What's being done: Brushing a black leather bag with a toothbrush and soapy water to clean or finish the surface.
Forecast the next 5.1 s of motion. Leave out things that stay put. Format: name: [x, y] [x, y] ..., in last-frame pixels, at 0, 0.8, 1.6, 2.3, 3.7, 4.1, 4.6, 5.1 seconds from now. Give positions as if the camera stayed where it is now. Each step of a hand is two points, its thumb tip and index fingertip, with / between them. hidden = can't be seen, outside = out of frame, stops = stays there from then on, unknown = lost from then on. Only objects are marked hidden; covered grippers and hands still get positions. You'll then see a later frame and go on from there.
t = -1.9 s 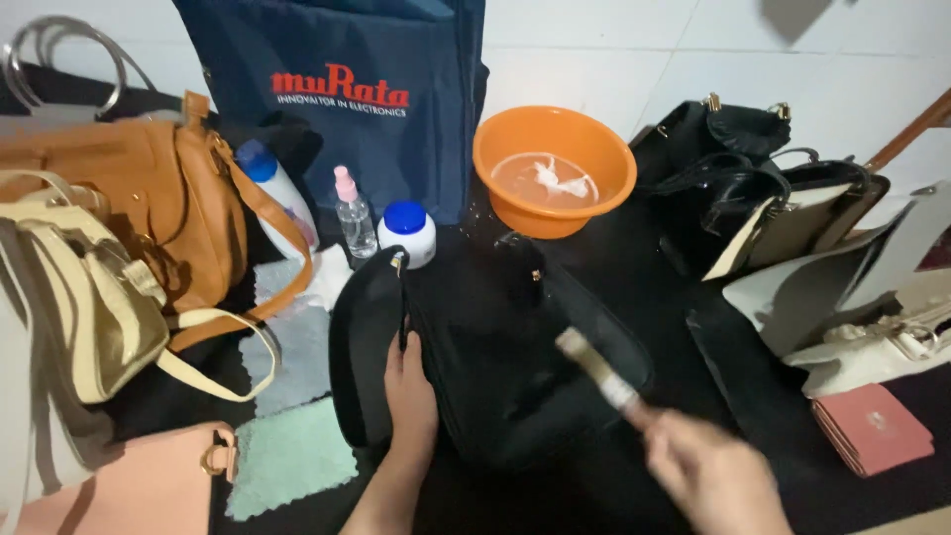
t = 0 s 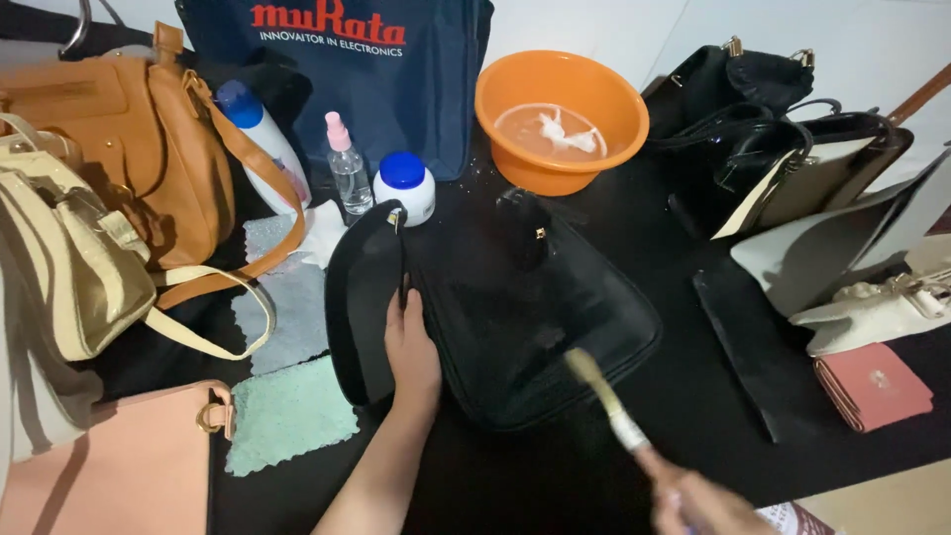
black leather shoulder bag: [523, 330] [521, 335] [519, 362] [527, 365] [526, 369] [545, 354] [546, 354] [538, 352]
white and yellow toothbrush: [629, 431] [637, 433] [698, 339] [684, 316] [693, 415] [691, 412] [655, 369] [637, 365]
left hand: [410, 294]/[407, 278] [410, 291]/[405, 279] [416, 288]/[415, 286] [422, 287]/[428, 283] [417, 301]/[421, 285] [434, 294]/[432, 280] [431, 297]/[429, 282] [428, 293]/[422, 281]
right hand: [648, 483]/[639, 468] [663, 461]/[670, 475] [758, 356]/[719, 338] [722, 302]/[700, 311] [743, 420]/[711, 420] [722, 462]/[708, 434] [663, 429]/[661, 403] [655, 416]/[647, 396]

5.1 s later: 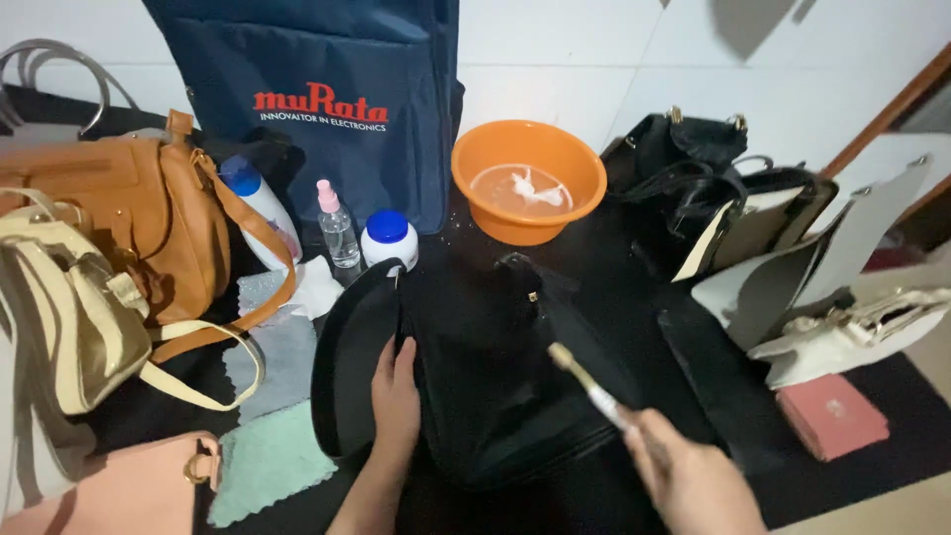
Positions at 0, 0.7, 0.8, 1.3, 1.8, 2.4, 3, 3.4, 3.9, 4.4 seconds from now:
white and yellow toothbrush: [605, 401] [595, 419] [593, 419] [598, 367] [599, 355] [485, 334] [522, 395] [504, 400] [578, 439] [662, 456]
right hand: [623, 451]/[616, 432] [627, 460]/[613, 436] [632, 452]/[623, 430] [616, 415]/[607, 400] [627, 386]/[613, 375] [515, 348]/[500, 348] [554, 390]/[540, 397] [537, 386]/[525, 393] [616, 447]/[604, 456] [696, 496]/[679, 475]

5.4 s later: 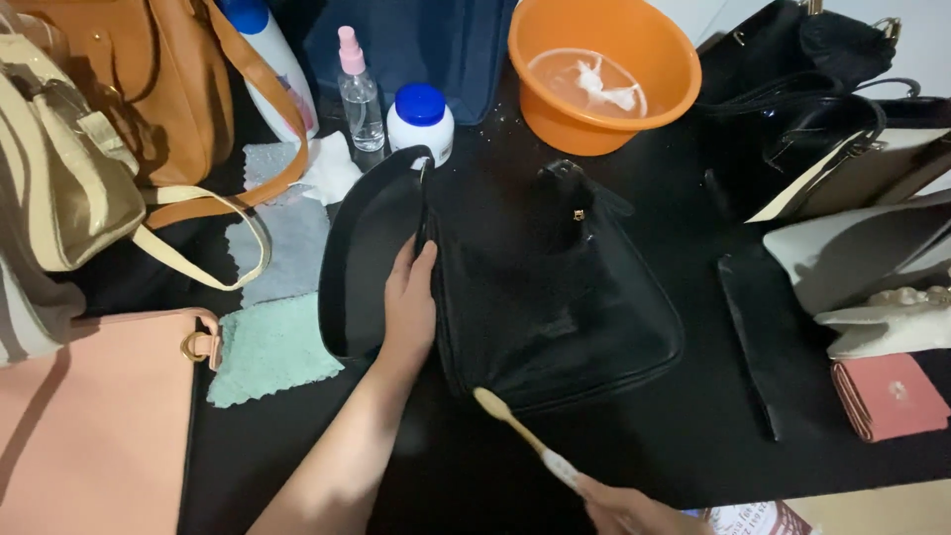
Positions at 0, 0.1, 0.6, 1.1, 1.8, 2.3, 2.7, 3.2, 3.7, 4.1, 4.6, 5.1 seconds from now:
white and yellow toothbrush: [560, 467] [582, 471] [550, 460] [667, 440] [648, 240] [663, 288] [665, 252] [669, 314] [652, 361] [621, 338] [572, 339] [577, 395]
right hand: [589, 460]/[583, 491] [597, 474]/[580, 489] [580, 490]/[570, 476] [732, 470]/[705, 461] [681, 270]/[674, 260] [709, 298]/[700, 301] [699, 280]/[691, 277] [696, 350]/[659, 301] [689, 378]/[647, 356] [634, 400]/[612, 360] [596, 389]/[564, 348] [624, 435]/[594, 386]

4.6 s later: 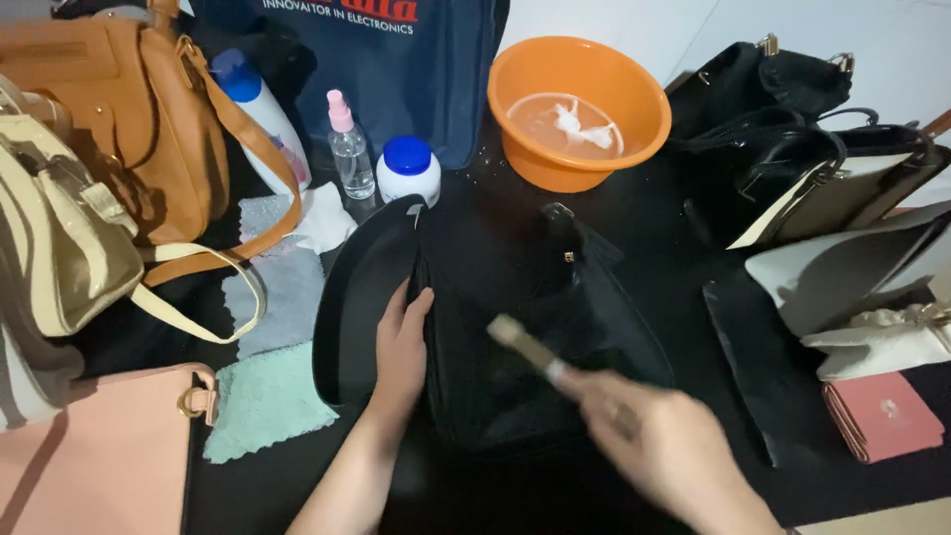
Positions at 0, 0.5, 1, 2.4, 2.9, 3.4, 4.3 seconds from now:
white and yellow toothbrush: [562, 374] [571, 430] [579, 436] [661, 438] [668, 402] [669, 386] [564, 384]
right hand: [588, 424]/[555, 384] [619, 469]/[587, 420] [636, 469]/[601, 420] [706, 467]/[693, 432] [674, 424]/[684, 431] [696, 436]/[667, 398] [600, 418]/[565, 387]

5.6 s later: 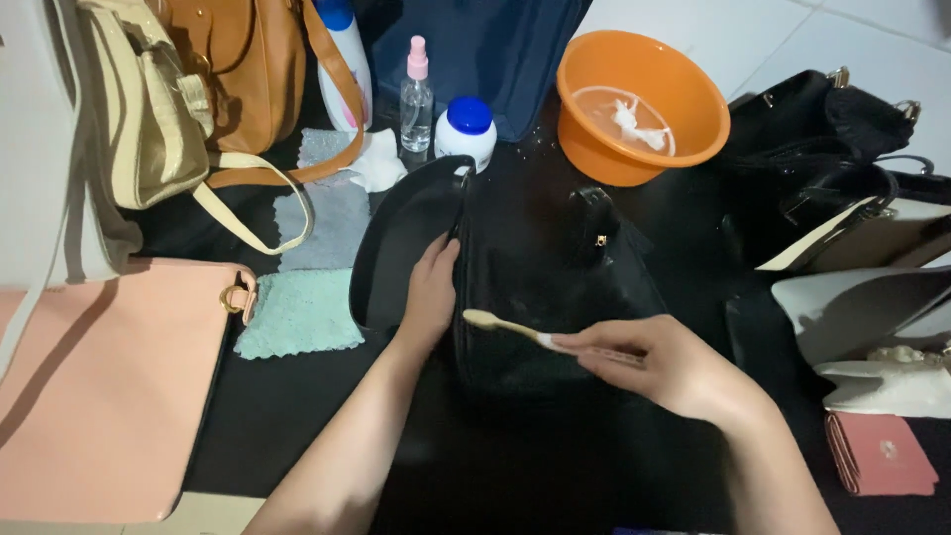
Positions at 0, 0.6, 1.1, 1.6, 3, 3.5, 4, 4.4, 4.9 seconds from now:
black leather shoulder bag: [562, 318] [566, 323] [563, 323] [564, 325] [541, 311] [522, 268] [523, 304] [577, 324] [575, 314]
white and yellow toothbrush: [551, 342] [687, 413] [701, 435] [652, 461] [730, 339] [713, 336] [697, 335] [701, 325] [672, 125]
left hand: [453, 232]/[452, 228] [458, 236]/[457, 225] [462, 237]/[459, 225] [461, 237]/[469, 222] [442, 231]/[432, 183] [415, 189]/[399, 138] [433, 223]/[398, 194] [479, 247]/[465, 239] [467, 254]/[458, 244]
right hand: [586, 368]/[565, 362] [685, 471]/[690, 455] [703, 493]/[687, 458] [669, 522]/[653, 477] [714, 362]/[679, 365] [699, 363]/[664, 370] [688, 359]/[659, 375] [690, 356]/[665, 359] [667, 133]/[674, 145]

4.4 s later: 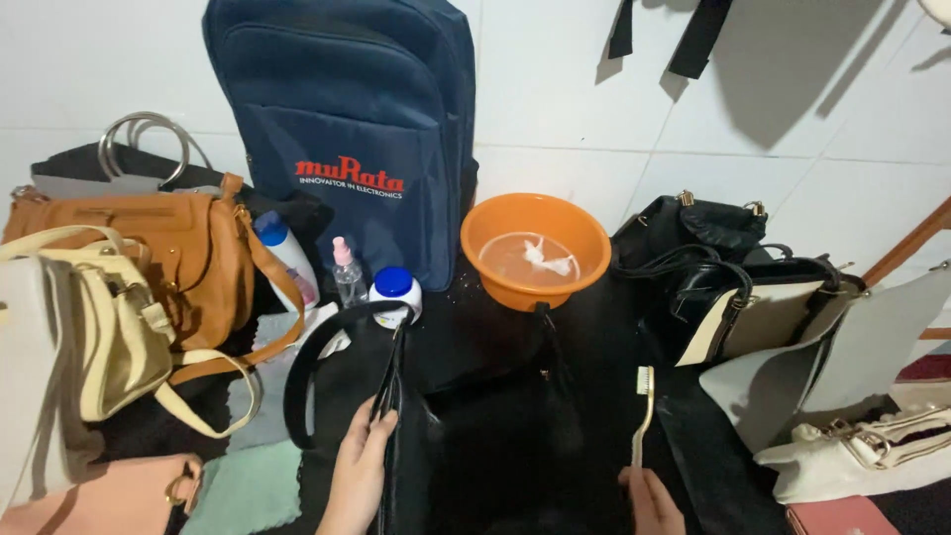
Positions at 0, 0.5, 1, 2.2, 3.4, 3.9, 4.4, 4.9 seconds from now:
black leather shoulder bag: [498, 461] [506, 448] [496, 456] [498, 486] [505, 480] [499, 467] [507, 479] [505, 483]
white and yellow toothbrush: [640, 435] [547, 267] [560, 254] [635, 457] hidden hidden outside outside
left hand: [389, 405]/[388, 396] [394, 409]/[393, 398] [368, 405]/[403, 393] [388, 419]/[395, 390] [393, 414]/[403, 390] [382, 415]/[394, 391] stops
right hand: [638, 470]/[617, 478] [542, 275]/[557, 280] [571, 264]/[572, 259] [645, 511]/[639, 474] unknown

